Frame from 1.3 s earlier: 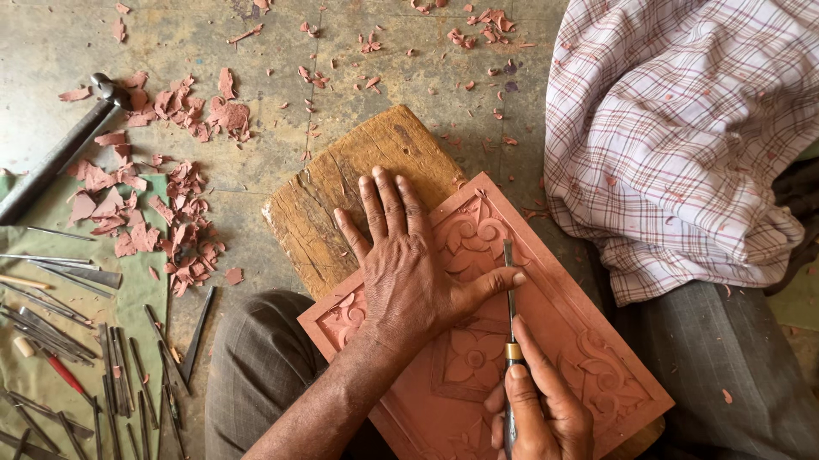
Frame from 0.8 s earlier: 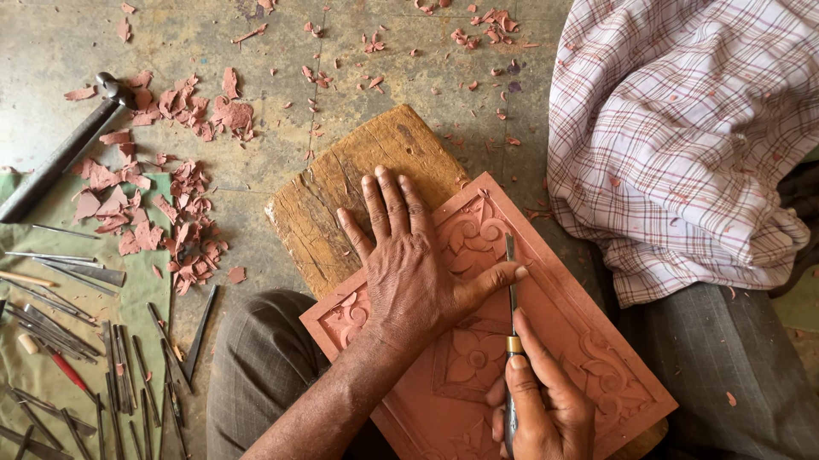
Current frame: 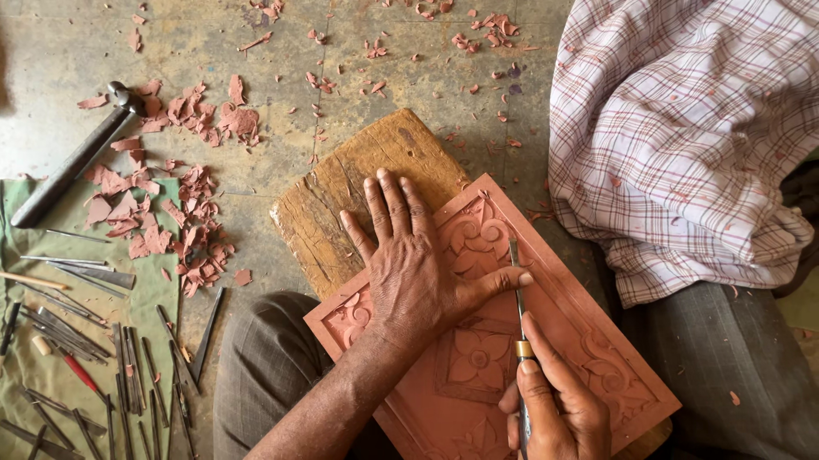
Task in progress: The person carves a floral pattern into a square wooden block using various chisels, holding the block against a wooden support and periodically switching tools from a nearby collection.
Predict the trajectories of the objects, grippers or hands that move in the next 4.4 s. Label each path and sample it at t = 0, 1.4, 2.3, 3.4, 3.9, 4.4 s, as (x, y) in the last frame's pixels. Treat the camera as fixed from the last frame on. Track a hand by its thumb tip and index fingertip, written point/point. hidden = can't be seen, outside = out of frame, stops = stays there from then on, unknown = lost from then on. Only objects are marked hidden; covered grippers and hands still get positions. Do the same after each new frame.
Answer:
chisel with dark handle and brass ferrule: (523, 349) (527, 333) (540, 327) (540, 334) (527, 343) (532, 343)
left hand: (524, 282)/(397, 182) (517, 269)/(393, 179) (518, 262)/(388, 178) (518, 273)/(388, 178) stops
right hand: (524, 363)/(524, 319) (530, 339)/(523, 296) (543, 335)/(532, 300) (546, 354)/(534, 303) (528, 352)/(519, 306) (531, 355)/(519, 308)

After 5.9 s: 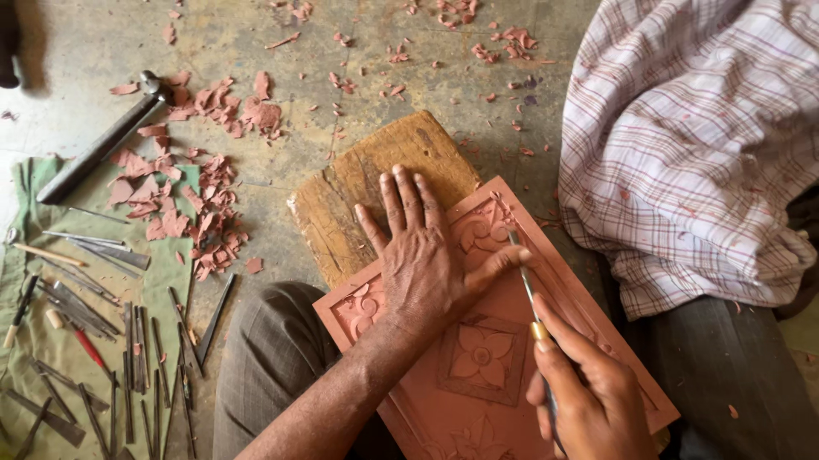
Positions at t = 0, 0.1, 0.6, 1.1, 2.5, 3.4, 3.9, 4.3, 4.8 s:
chisel with dark handle and brass ferrule: (539, 332) (542, 334) (546, 336) (538, 330) (541, 346) (546, 335) (551, 334) (556, 334) (565, 331)
left hand: (525, 258)/(410, 175) (526, 262)/(409, 178) (527, 263)/(409, 178) (522, 256)/(409, 175) (533, 275)/(405, 178) (528, 267)/(406, 180) stops
right hand: (537, 350)/(530, 303) (543, 351)/(534, 308) (547, 354)/(540, 311) (535, 340)/(531, 302) (549, 362)/(538, 316) (550, 350)/(545, 312) (554, 349)/(545, 308) (560, 351)/(551, 310) (568, 350)/(556, 309)

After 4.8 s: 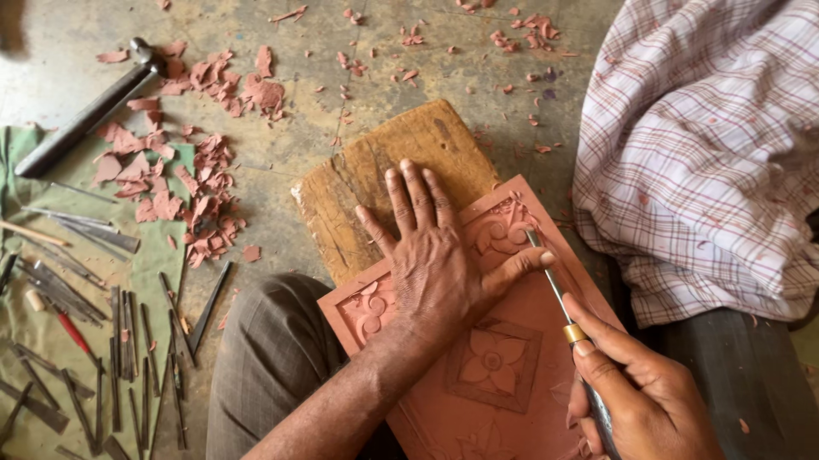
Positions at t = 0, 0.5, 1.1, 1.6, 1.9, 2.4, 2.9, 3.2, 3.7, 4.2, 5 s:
chisel with dark handle and brass ferrule: (575, 333) (571, 324) (574, 321) (628, 333) (586, 358) (538, 361) (540, 352) (542, 344) (559, 342) (565, 337) (587, 353)
left hand: (543, 264)/(417, 173) (544, 259)/(418, 167) (541, 257)/(419, 170) (551, 268)/(421, 164) (487, 205)/(373, 147) (544, 290)/(412, 186) (541, 286)/(412, 189) (540, 279)/(411, 189) (538, 277)/(411, 190) (538, 274)/(413, 187) (515, 311)/(442, 241)
right hand: (577, 353)/(566, 311) (579, 346)/(567, 302) (577, 336)/(567, 298) (634, 367)/(626, 312) (588, 385)/(584, 337) (535, 375)/(540, 332) (538, 367)/(538, 322) (543, 361)/(539, 312) (559, 362)/(550, 315) (567, 355)/(557, 312) (583, 381)/(590, 326)

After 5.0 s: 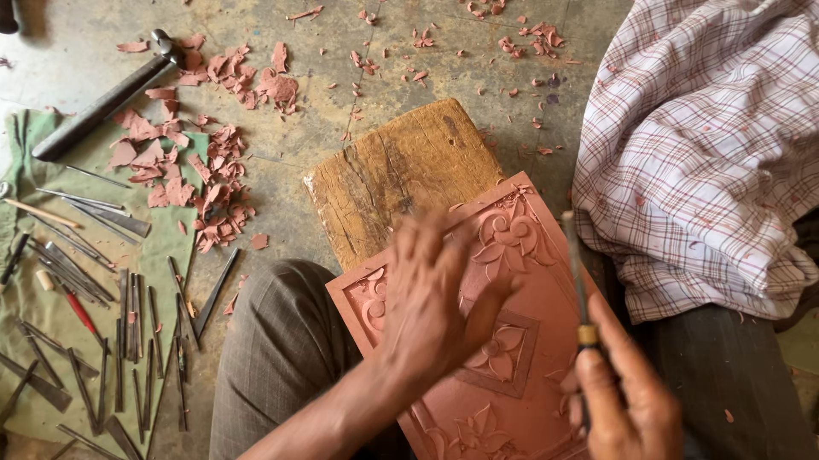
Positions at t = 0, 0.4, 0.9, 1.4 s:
chisel with dark handle and brass ferrule: (587, 335) (492, 428) (495, 337) (444, 115)
left hand: (523, 289)/(454, 225) (445, 312)/(449, 325) (419, 292)/(437, 280) (480, 179)/(469, 165)
right hand: (584, 361)/(591, 311) (478, 449)/(502, 404) (535, 364)/(520, 320) unknown

